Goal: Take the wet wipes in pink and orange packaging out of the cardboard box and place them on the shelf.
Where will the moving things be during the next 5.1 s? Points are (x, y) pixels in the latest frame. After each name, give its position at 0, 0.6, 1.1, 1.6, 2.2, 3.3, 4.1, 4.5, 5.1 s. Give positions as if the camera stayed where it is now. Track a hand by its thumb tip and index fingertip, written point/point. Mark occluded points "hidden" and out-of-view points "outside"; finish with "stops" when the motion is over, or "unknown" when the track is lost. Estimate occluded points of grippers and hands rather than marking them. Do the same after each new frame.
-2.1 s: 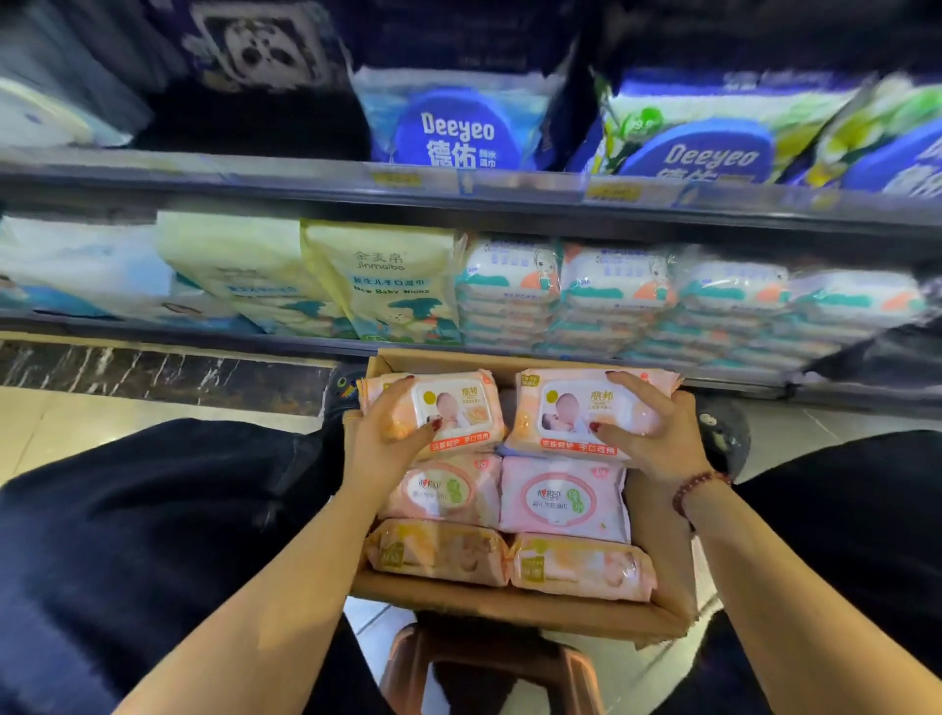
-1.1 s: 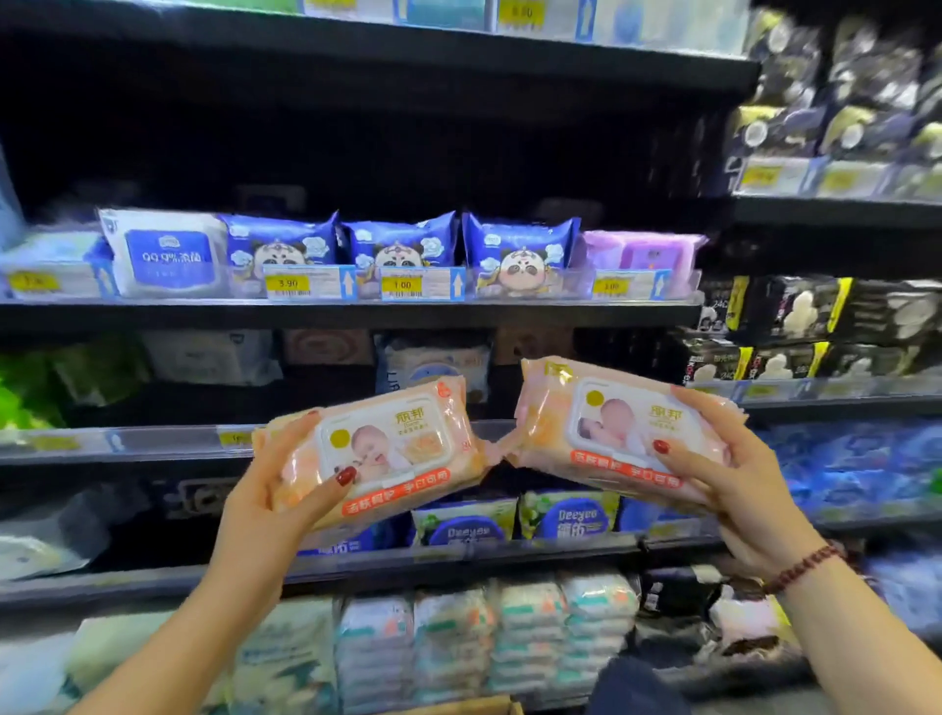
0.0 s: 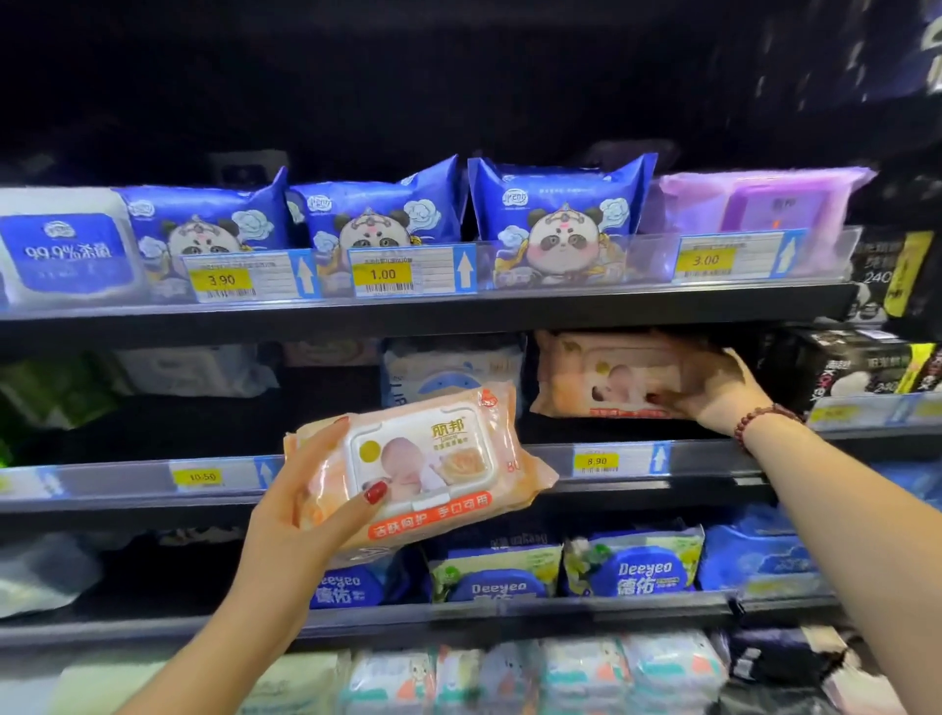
orange baby wet wipes pack: (415, 470) (443, 475) (610, 406) (637, 386) (639, 398) (594, 427) hidden hidden hidden
left hand: (378, 499)/(356, 425) (409, 503)/(387, 424) (572, 397)/(558, 349) (582, 403)/(571, 368) (585, 424)/(574, 375) outside outside outside outside
right hand: (638, 403)/(658, 343) (656, 393)/(665, 329) (661, 417)/(664, 361) (668, 396)/(691, 334) (691, 419)/(707, 368) outside outside outside outside

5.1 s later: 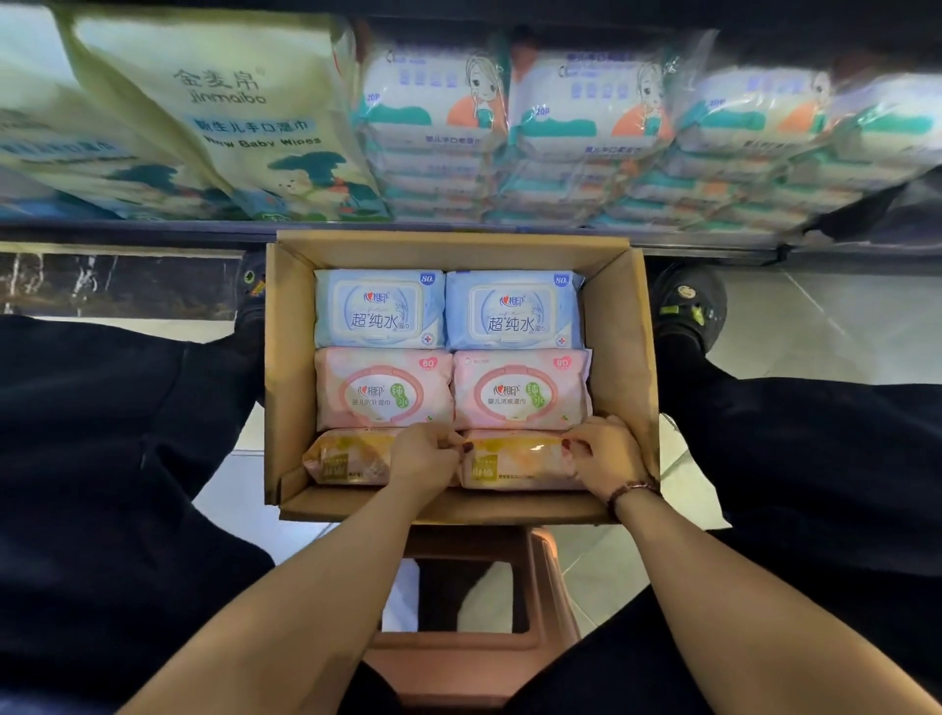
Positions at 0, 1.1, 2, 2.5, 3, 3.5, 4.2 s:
orange baby wet wipes pack: (523, 460) (456, 323) (436, 315) stops
orange baby wet wipes pack: (365, 457) (365, 457) (365, 457) (391, 461) (398, 459) (431, 410) (430, 382)
left hand: (456, 448)/(467, 449) (386, 301)/(400, 312) (348, 382)/(344, 372) (361, 443)/(327, 426) (369, 438)/(343, 431) (380, 370)/(362, 365) (400, 379)/(375, 346)
right hand: (577, 445)/(563, 446) (495, 364)/(512, 308) (468, 391)/(494, 396) (444, 456)/(474, 467) (454, 448)/(474, 471) (501, 389)/(502, 403) (490, 337)/(503, 351)

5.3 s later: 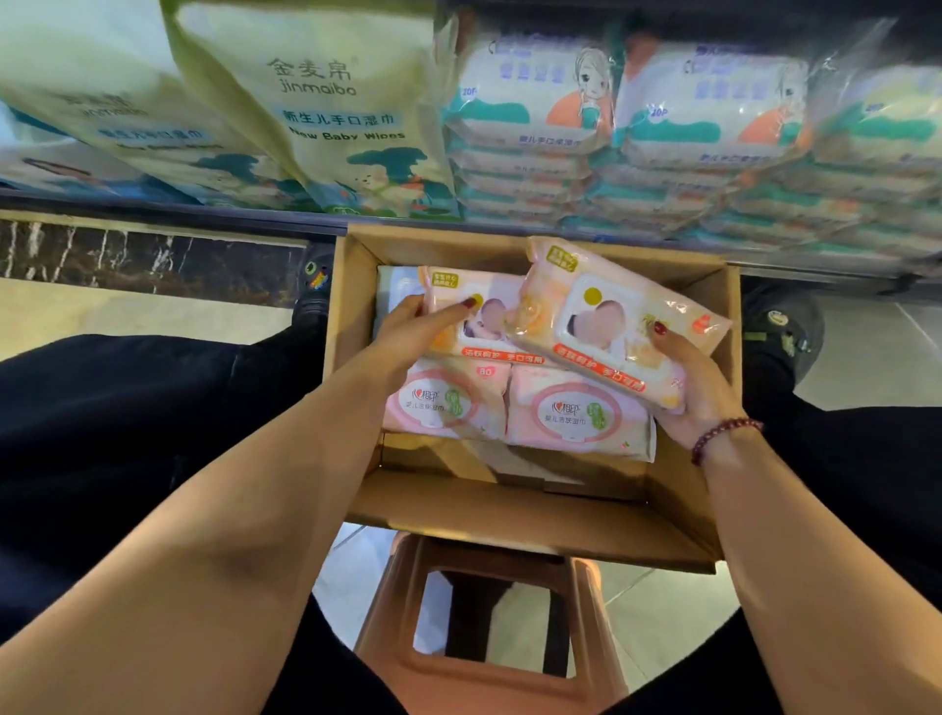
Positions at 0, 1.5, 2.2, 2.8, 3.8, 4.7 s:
orange baby wet wipes pack: (483, 314) (473, 236) hidden hidden hidden hidden
left hand: (472, 306)/(456, 304) (399, 415)/(397, 283) unknown

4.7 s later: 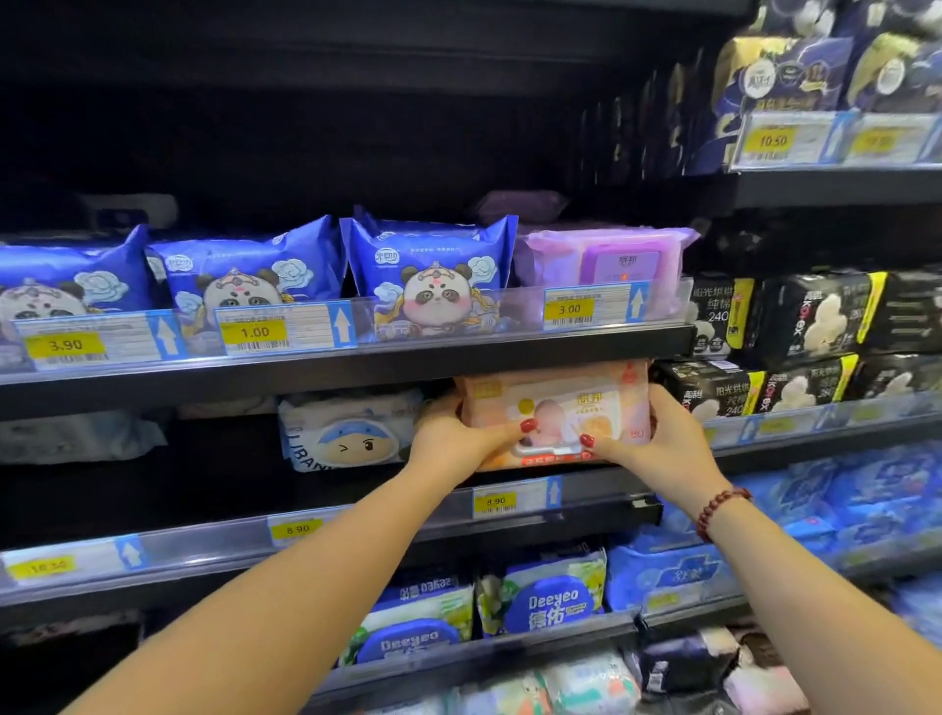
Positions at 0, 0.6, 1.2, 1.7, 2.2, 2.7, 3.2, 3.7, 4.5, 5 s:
orange baby wet wipes pack: (555, 416) (555, 420) (561, 446) (561, 428) (561, 428) (561, 428) hidden hidden hidden hidden
left hand: (530, 422)/(488, 399) (545, 433)/(493, 394) (530, 449)/(493, 396) (448, 492)/(442, 447) outside/(282, 661) outside outside outside outside outside
right hand: (580, 441)/(608, 399) (597, 418)/(625, 398) (604, 451)/(619, 419) (594, 496)/(609, 446) outside/(403, 640) outside outside outside outside outside

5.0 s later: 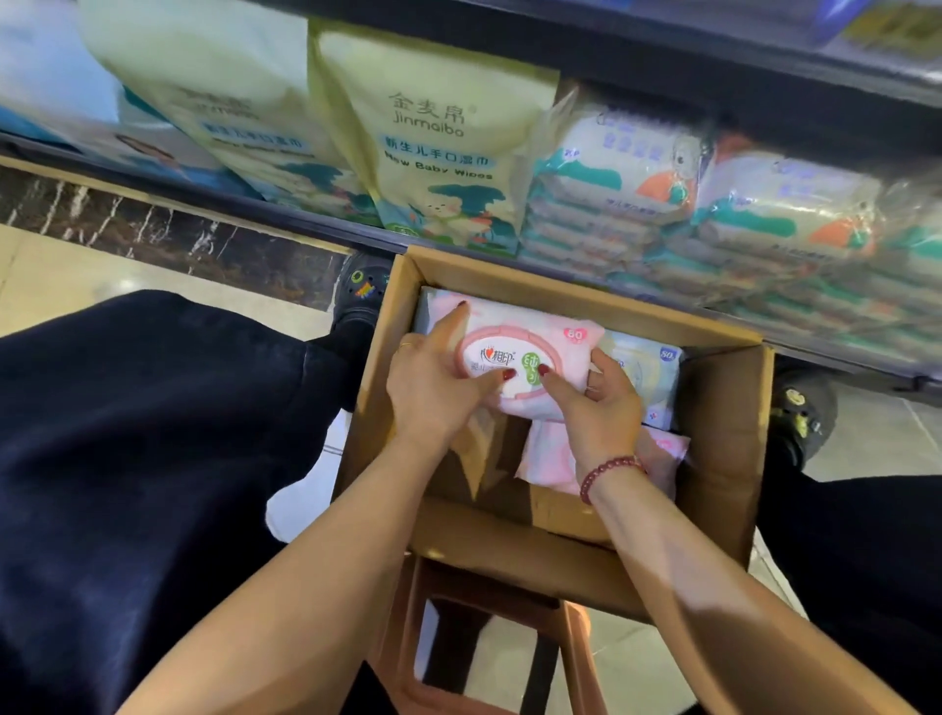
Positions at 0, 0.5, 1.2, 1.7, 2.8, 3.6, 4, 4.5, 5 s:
pink wet wipes pack: (512, 355) (511, 347) (514, 348) (511, 349) (511, 353) (523, 357) (492, 351) hidden hidden
pink wet wipes pack: (596, 460) (596, 460) (602, 459) (590, 462) (571, 468) (588, 477) (651, 486) hidden hidden
left hand: (505, 370)/(460, 306) (499, 352)/(450, 293) (510, 348)/(435, 283) (507, 354)/(427, 285) (504, 364)/(483, 341) (520, 361)/(494, 338) (474, 360)/(444, 322) unknown
right hand: (542, 372)/(579, 348) (537, 363)/(558, 342) (644, 438)/(684, 431) (593, 467)/(631, 458) (579, 473)/(585, 460) (594, 478)/(599, 454) (673, 501)/(673, 454) unknown

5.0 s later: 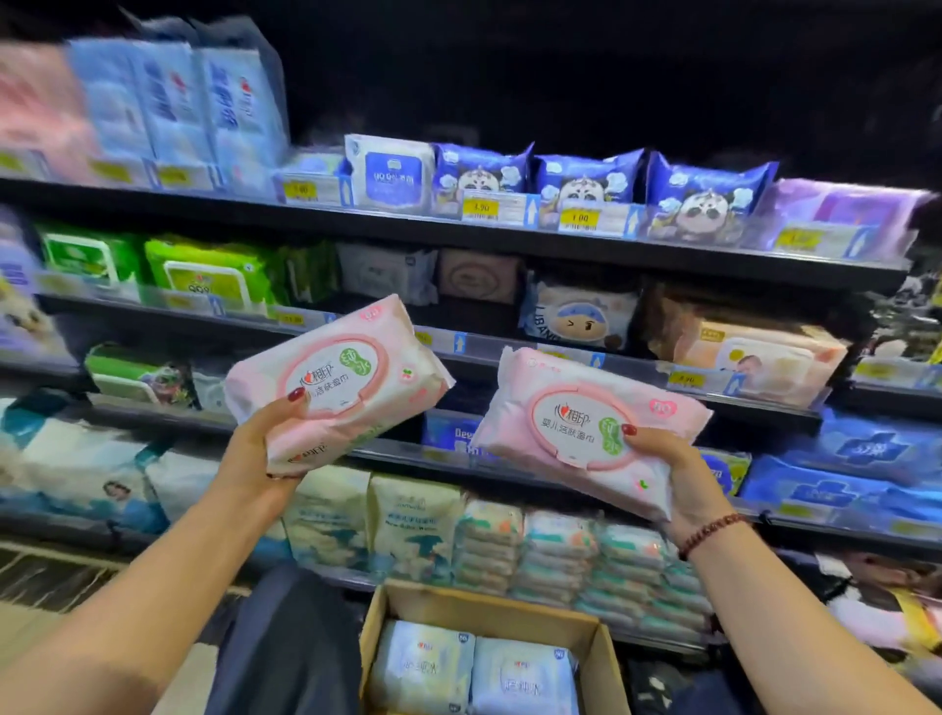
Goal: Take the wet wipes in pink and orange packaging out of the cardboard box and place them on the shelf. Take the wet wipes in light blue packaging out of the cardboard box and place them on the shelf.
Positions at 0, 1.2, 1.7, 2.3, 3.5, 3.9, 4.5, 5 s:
pink wet wipes pack: (339, 383) (342, 345) (346, 341) (350, 336) (462, 286) (476, 303) stops
pink wet wipes pack: (592, 431) (486, 301) (474, 295) (458, 288) hidden (474, 267) stops
left hand: (307, 399)/(314, 379) (313, 355)/(322, 346) unknown
right hand: (618, 442)/(599, 416) (483, 269)/(502, 289) unknown

